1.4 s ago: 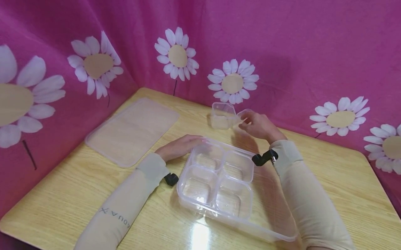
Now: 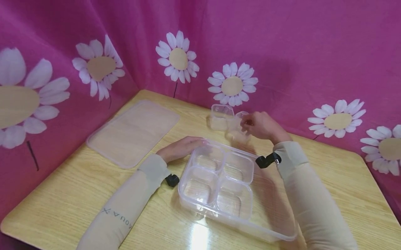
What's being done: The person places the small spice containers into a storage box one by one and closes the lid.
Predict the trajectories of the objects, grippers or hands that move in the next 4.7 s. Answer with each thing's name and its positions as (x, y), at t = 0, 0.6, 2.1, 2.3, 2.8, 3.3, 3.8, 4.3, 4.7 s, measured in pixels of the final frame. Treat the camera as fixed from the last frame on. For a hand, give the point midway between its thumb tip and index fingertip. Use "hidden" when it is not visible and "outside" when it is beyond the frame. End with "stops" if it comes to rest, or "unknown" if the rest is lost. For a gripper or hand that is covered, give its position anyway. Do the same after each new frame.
small clear plastic container: (240, 125) (245, 125) (265, 145) (266, 148) (270, 156) (272, 166) (275, 171) (277, 176) (276, 183)
right hand: (242, 128) (246, 128) (268, 154) (269, 158) (271, 168) (271, 178) (275, 182) (278, 187) (275, 194)

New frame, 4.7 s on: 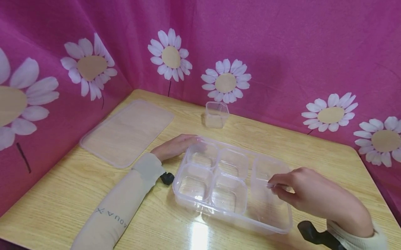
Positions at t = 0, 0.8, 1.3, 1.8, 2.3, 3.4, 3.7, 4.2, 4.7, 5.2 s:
small clear plastic container: (270, 178) (265, 196) (264, 201) (264, 202) (264, 203) (264, 207) stops
right hand: (269, 188) (267, 208) (271, 219) (264, 216) (262, 215) (248, 174) (245, 152) (238, 123) (230, 109) (221, 107)

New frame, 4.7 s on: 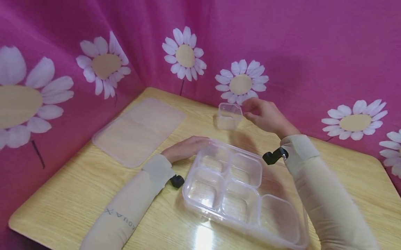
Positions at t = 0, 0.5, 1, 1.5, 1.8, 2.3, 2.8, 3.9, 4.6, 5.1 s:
small clear plastic container: (229, 116) (229, 116) (228, 117) (230, 118) (231, 121) (236, 126) (241, 130) (257, 131) (264, 141) (275, 151)
right hand: (244, 112) (235, 109) (231, 111) (231, 122) (233, 127) (237, 133) (244, 136) (263, 141) (274, 156) (287, 168)

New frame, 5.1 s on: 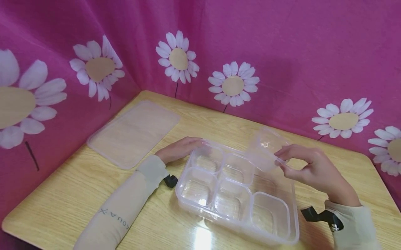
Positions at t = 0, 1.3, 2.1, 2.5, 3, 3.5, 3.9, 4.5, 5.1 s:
small clear plastic container: (266, 149) (271, 174) (271, 178) stops
right hand: (277, 165) (282, 190) (278, 192) (276, 193) (273, 189) (274, 183) (276, 162) (278, 152) (274, 158)

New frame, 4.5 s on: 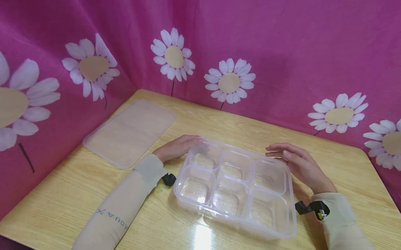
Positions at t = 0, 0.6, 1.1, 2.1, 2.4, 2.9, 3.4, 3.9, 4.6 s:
translucent rectangular box lid: (130, 133) (130, 133) (130, 133) (130, 133) (130, 133) (130, 131) (132, 131) (143, 128) (165, 121)
left hand: (208, 141) (208, 141) (208, 141) (189, 128) (176, 127) (168, 134) (165, 131) (169, 131) (181, 127)
right hand: (275, 149) (271, 155) stops

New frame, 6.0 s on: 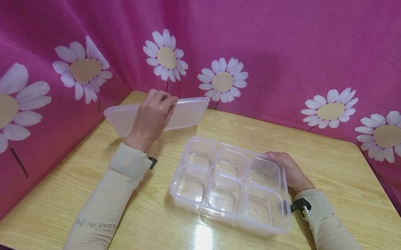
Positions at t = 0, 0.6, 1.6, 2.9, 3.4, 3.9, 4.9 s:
translucent rectangular box lid: (158, 117) (153, 114) (161, 113) (223, 119) (226, 143) (230, 163) (232, 182)
left hand: (179, 103) (168, 90) (171, 84) (174, 90) (187, 106) (195, 123) (196, 136)
right hand: (265, 155) (270, 148) (223, 112) (272, 122) (277, 133) (278, 141) (276, 163)

